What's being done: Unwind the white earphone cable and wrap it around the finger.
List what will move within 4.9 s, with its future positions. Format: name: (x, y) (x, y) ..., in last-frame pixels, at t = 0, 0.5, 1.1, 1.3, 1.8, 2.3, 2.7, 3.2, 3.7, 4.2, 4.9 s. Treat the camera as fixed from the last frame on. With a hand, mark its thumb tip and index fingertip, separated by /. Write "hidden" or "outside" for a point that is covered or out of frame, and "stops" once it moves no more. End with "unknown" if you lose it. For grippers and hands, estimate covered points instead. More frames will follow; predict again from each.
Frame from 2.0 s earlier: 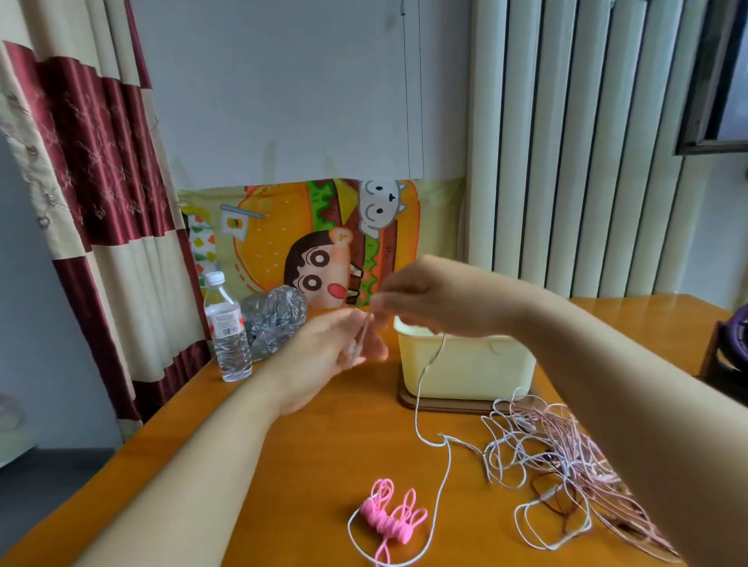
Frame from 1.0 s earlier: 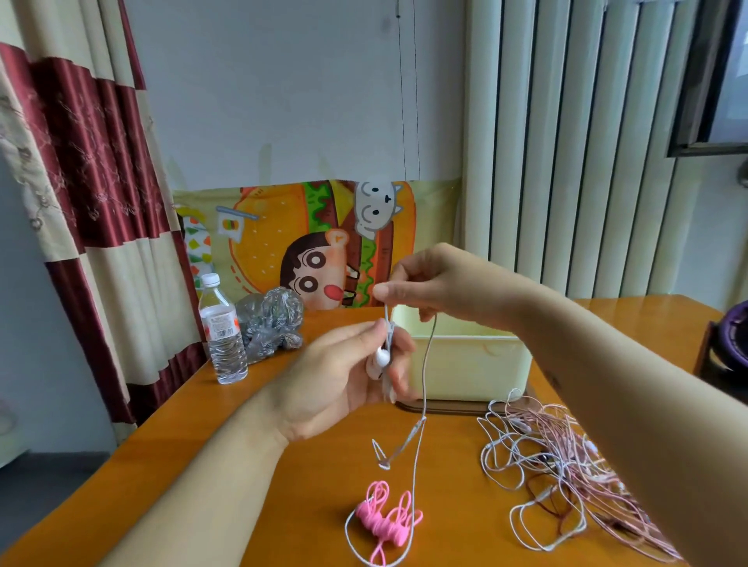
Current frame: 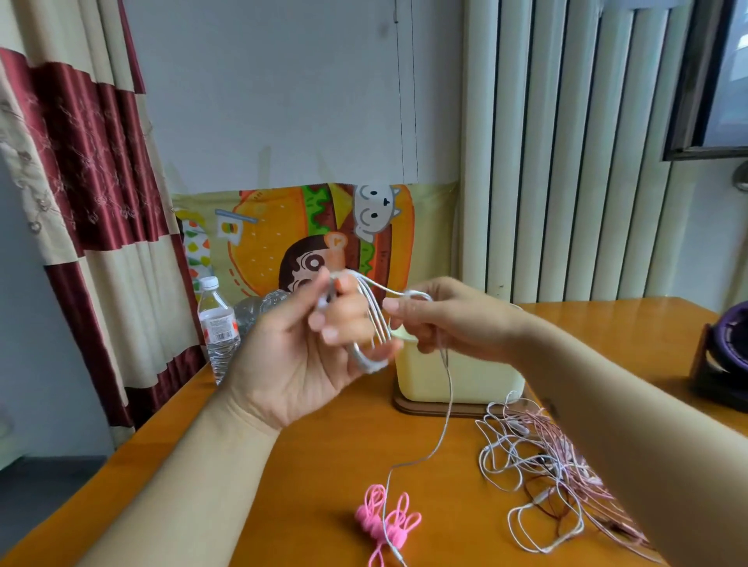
white earphones: (368, 318) (275, 310) (366, 388) (383, 387) (299, 300) (398, 379) (335, 323) (383, 369) (369, 347) (371, 353) (392, 402)
left hand: (341, 266)/(367, 281) (208, 268)/(225, 250) (370, 369)/(388, 394) (394, 361)/(418, 391) (270, 274)/(289, 251) (407, 346)/(434, 378) (316, 286)/(349, 282) (392, 331)/(413, 372) (353, 301)/(371, 323) (352, 309)/(369, 339) (392, 366)/(398, 358)
right hand: (379, 312)/(397, 336) (402, 344)/(413, 380) (451, 191)/(452, 221) (477, 229)/(472, 246) (391, 390)/(404, 422) (400, 267)/(407, 302) (368, 381)/(375, 405) (388, 300)/(401, 330) (383, 325)/(379, 368) (380, 342)/(388, 373) (384, 365)/(392, 380)

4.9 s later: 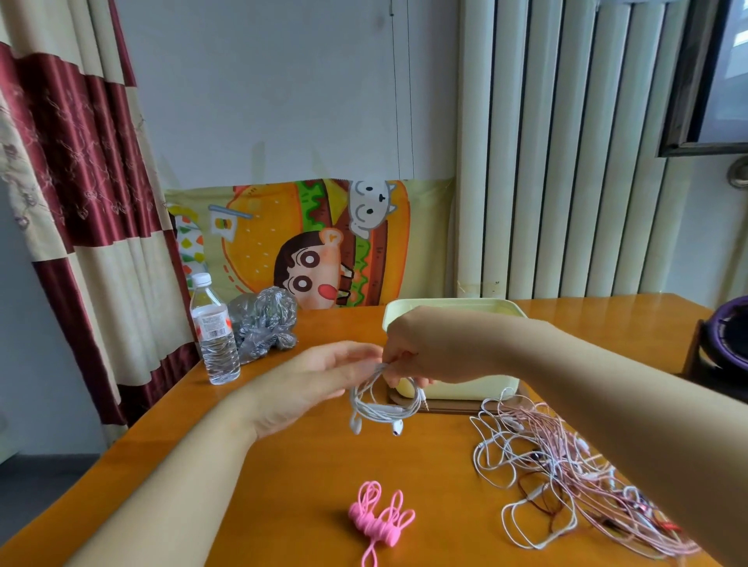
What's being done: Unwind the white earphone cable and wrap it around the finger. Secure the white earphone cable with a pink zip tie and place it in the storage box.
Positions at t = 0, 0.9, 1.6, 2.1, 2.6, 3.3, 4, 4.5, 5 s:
white earphones: (385, 400) (375, 420) (392, 402) (438, 411) (474, 408) (407, 400) (372, 419) (372, 470) (379, 470)
left hand: (384, 363)/(391, 355) (409, 395)/(420, 420) (407, 374)/(421, 392) (457, 391)/(443, 427) (461, 406)/(460, 411) (403, 388)/(421, 413) (366, 408)/(383, 431) (368, 459)/(384, 484) (372, 462)/(388, 490)
right hand: (377, 362)/(385, 377) (398, 380)/(394, 380) (415, 383)/(393, 353) (459, 388)/(437, 384) (491, 404)/(475, 406) (489, 440)/(484, 436) (430, 497)/(421, 474) (384, 529)/(392, 510) (383, 526)/(392, 507)

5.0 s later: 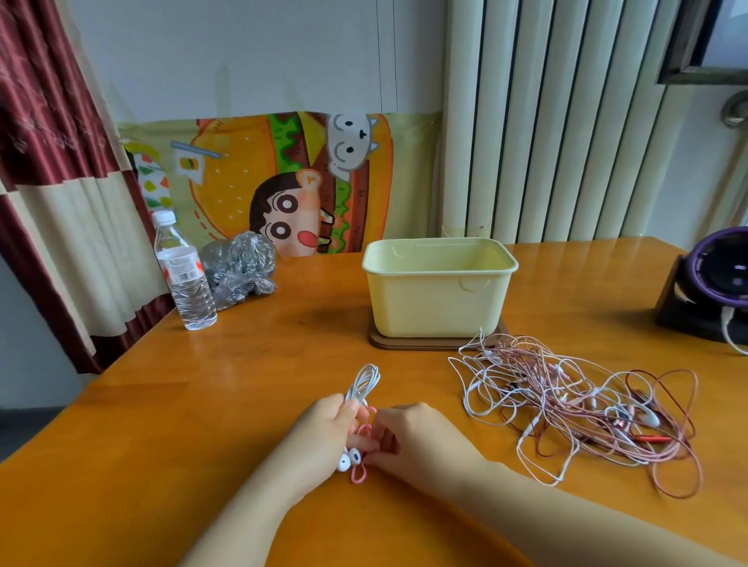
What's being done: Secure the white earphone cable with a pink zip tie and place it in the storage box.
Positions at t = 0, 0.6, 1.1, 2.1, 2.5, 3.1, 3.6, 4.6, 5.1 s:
white earphones: (358, 401) (379, 409) (381, 408) (402, 335) (397, 336) (380, 327) (406, 336) (392, 353) (410, 344)
pink cable tie: hidden hidden (384, 446) (415, 333) (413, 338) (407, 327) (420, 344) (398, 345) (403, 349)
left hand: (350, 393)/(367, 419) (365, 406)/(367, 426) (369, 402)/(372, 420) (400, 324)/(418, 333) (401, 321)/(419, 330) (381, 316)/(395, 327) (397, 334)/(414, 353) (387, 337)/(412, 348) (404, 326)/(429, 355)
right hand: (362, 451)/(371, 434) (362, 454)/(368, 441) (385, 443)/(379, 441) (411, 338)/(408, 327) (404, 337)/(408, 338) (433, 332)/(427, 333) (440, 312)/(435, 318) (402, 341)/(399, 345) (417, 365)/(404, 363)

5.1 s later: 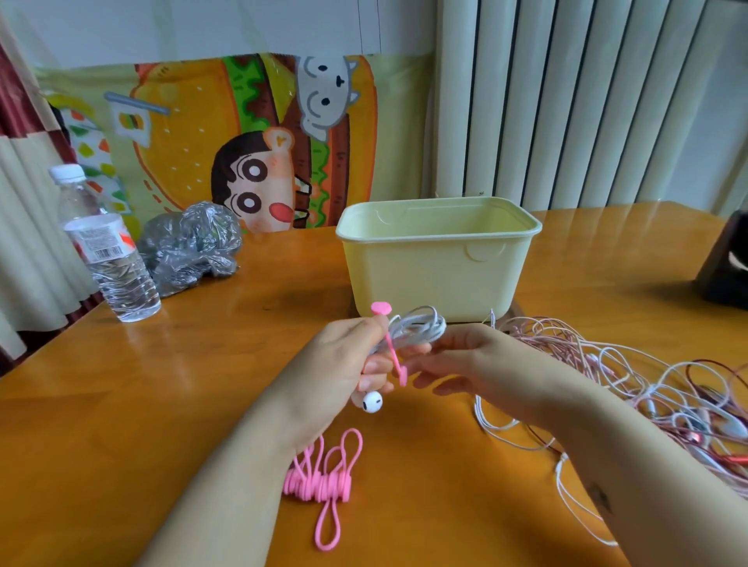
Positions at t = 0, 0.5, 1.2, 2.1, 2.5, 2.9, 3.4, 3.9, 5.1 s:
white earphones: (401, 337) (412, 343) (394, 319) (467, 408) (463, 427) (394, 315) (383, 311) (381, 341) (396, 317)
pink cable tie: (392, 344) (392, 351) (380, 339) (458, 365) (443, 374) (379, 322) (376, 306) (383, 336) (413, 314)
left hand: (392, 311)/(429, 351) (394, 325)/(397, 369) (371, 306)/(382, 352) (452, 377)/(463, 418) (453, 391)/(438, 401) (377, 312)/(385, 324) (378, 300)/(383, 300) (379, 327)/(395, 328) (408, 316)/(418, 303)
right hand: (412, 365)/(394, 362) (425, 306)/(423, 279) (429, 300)/(433, 315) (480, 352)/(456, 358) (473, 351)/(452, 360) (384, 344)/(378, 336) (398, 329)/(390, 338) (394, 339)/(384, 336) (411, 326)/(417, 290)

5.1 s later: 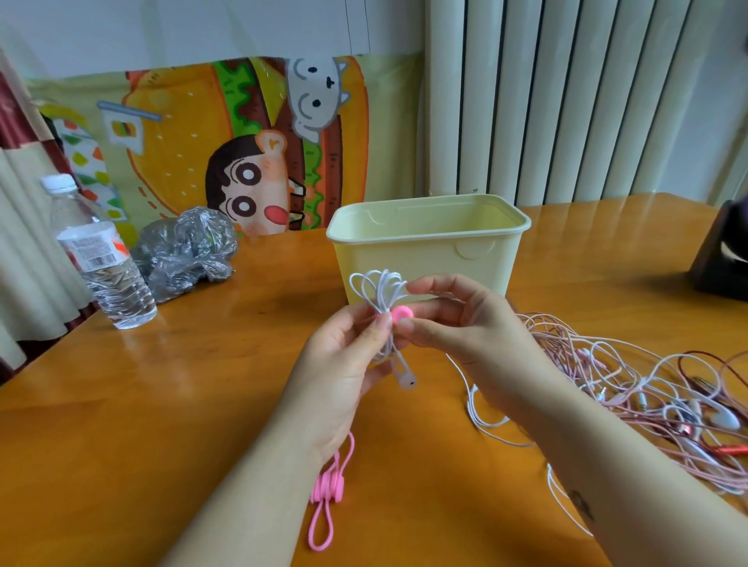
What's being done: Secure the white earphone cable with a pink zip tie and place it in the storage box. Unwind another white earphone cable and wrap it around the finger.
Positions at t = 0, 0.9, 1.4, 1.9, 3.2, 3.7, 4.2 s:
white earphones: (385, 318) (413, 187) (393, 221) hidden hidden hidden hidden
pink cable tie: (401, 314) (416, 187) hidden hidden hidden hidden hidden
second white earphones: hidden hidden hidden (490, 390) (356, 267) (342, 284) (306, 255)
left hand: (396, 316)/(407, 303) (361, 368)/(359, 353) (361, 359)/(362, 342) (369, 358)/(370, 340) (290, 274)/(312, 314) (243, 286)/(261, 272) (231, 287)/(220, 244)
right hand: (399, 326)/(405, 291) (420, 190)/(433, 181) (411, 215)/(404, 223) (433, 314)/(421, 313) (442, 255)/(427, 311) (480, 228)/(482, 243) (515, 210)/(506, 226)

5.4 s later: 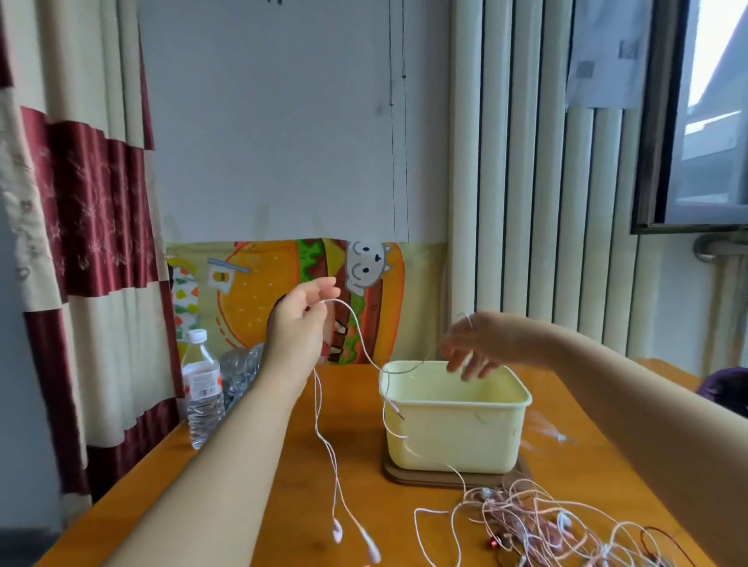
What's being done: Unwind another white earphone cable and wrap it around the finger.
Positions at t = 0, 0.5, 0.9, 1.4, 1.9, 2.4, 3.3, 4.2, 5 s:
second white earphones: (333, 306) (340, 285) (326, 296) (292, 436) (306, 380) (299, 373) (265, 404) (285, 393) (307, 374)
left hand: (322, 303)/(338, 276) (325, 280)/(346, 255) (312, 288)/(329, 264) (274, 401)/(290, 391) (293, 377)/(316, 361) (286, 369)/(306, 352) (230, 369)/(260, 345) (281, 389)/(300, 390) (273, 342)/(300, 337)
right hand: (444, 342)/(441, 362) (389, 431)/(357, 412) (386, 527)/(359, 528) (451, 343)/(434, 367) (467, 447)/(481, 434) (433, 469)/(437, 473) (346, 331)/(338, 344) (319, 376)/(312, 392) (382, 448)/(384, 468)

